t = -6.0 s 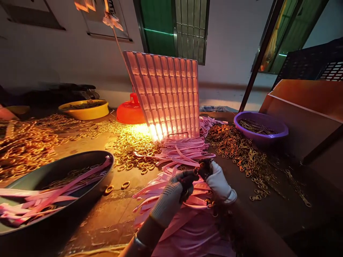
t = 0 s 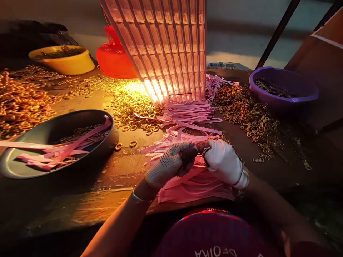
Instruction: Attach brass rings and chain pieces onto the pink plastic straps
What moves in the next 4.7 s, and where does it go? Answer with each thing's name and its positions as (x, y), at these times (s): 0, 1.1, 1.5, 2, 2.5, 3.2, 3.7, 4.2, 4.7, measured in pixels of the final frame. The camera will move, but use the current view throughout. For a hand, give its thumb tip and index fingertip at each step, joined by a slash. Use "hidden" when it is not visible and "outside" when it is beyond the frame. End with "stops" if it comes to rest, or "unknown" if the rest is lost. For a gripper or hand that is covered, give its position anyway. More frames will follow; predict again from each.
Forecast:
brass chain piece: (203, 148) (200, 144) (204, 142) (207, 142) (225, 138) (230, 138) (230, 138) (230, 138) hidden
pink plastic strap: hidden hidden (183, 140) (191, 147) (196, 141) (185, 135) hidden hidden hidden
brass chain piece: hidden hidden hidden hidden hidden hidden (259, 157) (257, 145) (219, 135)
left hand: (197, 147)/(191, 163) (200, 154)/(196, 158) (198, 150)/(200, 158) (193, 149)/(193, 152) (170, 140)/(173, 137) (207, 143)/(207, 141) (213, 142)/(216, 138) (214, 135)/(213, 138) (210, 137)/(212, 142)
right hand: (207, 149)/(206, 153) (207, 148)/(202, 145) (210, 152)/(209, 150) (209, 148)/(209, 148) (218, 148)/(218, 147) (233, 149)/(231, 143) (265, 169)/(253, 160) (255, 157)/(247, 148) (226, 145)/(215, 141)

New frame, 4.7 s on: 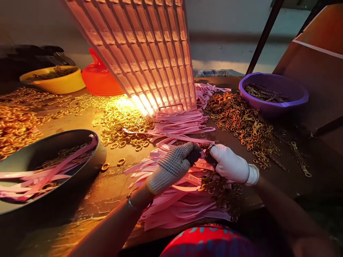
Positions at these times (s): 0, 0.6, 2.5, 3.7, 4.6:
handful of brass rings: hidden hidden hidden (174, 179) (179, 166)
brass chain piece: (207, 150) (200, 145) hidden (205, 157) hidden
left hand: (198, 154)/(200, 158) (194, 154)/(197, 157) (187, 159)/(190, 162) (180, 160)/(183, 154) (183, 153)/(185, 146)
right hand: (216, 160)/(205, 155) (204, 153)/(201, 148) unknown

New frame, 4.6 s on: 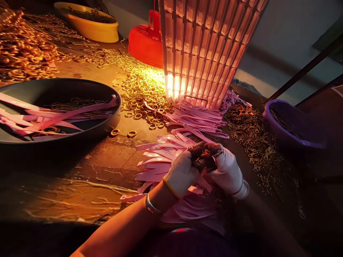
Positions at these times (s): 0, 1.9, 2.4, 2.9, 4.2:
brass chain piece: (206, 153) (224, 150) (218, 147) (220, 150) (214, 186)
pink plastic strap: (197, 133) (209, 137) (205, 146) (204, 148) (197, 160)
left hand: (208, 153)/(210, 147) (205, 148)/(210, 149) (205, 139)/(204, 139) unknown
right hand: (210, 162)/(203, 148) (225, 147)/(221, 145) (217, 150)/(214, 150) (218, 155)/(215, 155) (220, 184)/(214, 189)

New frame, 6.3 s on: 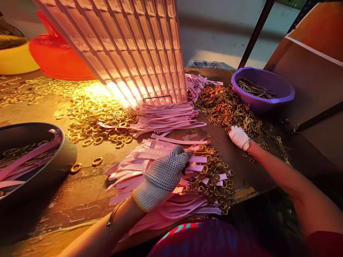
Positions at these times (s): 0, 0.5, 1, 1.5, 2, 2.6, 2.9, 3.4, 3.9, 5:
brass chain piece: hidden (233, 131) (212, 150) (193, 158) (197, 161) (199, 165) (201, 167) (197, 173) (199, 166) (197, 179)
left hand: (179, 160)/(190, 153) (178, 166)/(185, 158) (187, 159)/(187, 165) (183, 164)/(178, 173) (182, 169)/(174, 181) (182, 179)/(187, 181) (188, 185)/(193, 177) (176, 194)/(184, 191) (187, 182)/(193, 177) (181, 195)/(182, 195)
right hand: (227, 137)/(230, 133) (234, 139)/(230, 136) (205, 154)/(206, 151) (191, 174)/(187, 165) (201, 173)/(188, 158) (193, 171)/(188, 167) (194, 169)/(190, 166) (199, 181)/(187, 171) (193, 168)/(187, 162) (201, 185)/(195, 180)

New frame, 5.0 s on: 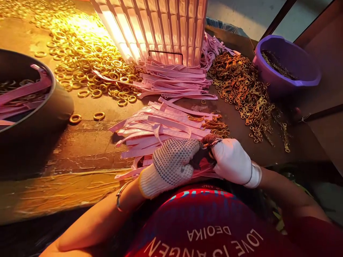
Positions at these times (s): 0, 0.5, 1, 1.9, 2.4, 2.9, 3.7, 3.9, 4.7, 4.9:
handful of brass rings: hidden hidden hidden hidden (180, 128) (195, 129) (196, 127) hidden hidden hidden
brass chain piece: (210, 146) (208, 149) (219, 149) (231, 135) (220, 123) hidden hidden hidden hidden hidden
pink plastic strap: (203, 171) (202, 173) (205, 159) (193, 126) (203, 128) hidden hidden hidden hidden hidden
brass chain piece: hidden hidden hidden hidden (237, 121) (209, 114) (206, 118) (209, 112) (218, 112) (222, 110)
left hand: (197, 157)/(196, 158) (202, 160)/(199, 159) (205, 149)/(203, 156) unknown
right hand: (213, 152)/(207, 147) (215, 155)/(211, 155) (218, 159)/(217, 160) (227, 138)/(222, 141) (237, 126)/(228, 116) (207, 124)/(202, 110) (206, 129)/(206, 130) (207, 122)/(206, 122) (217, 115)/(213, 113) (223, 118)/(216, 109)

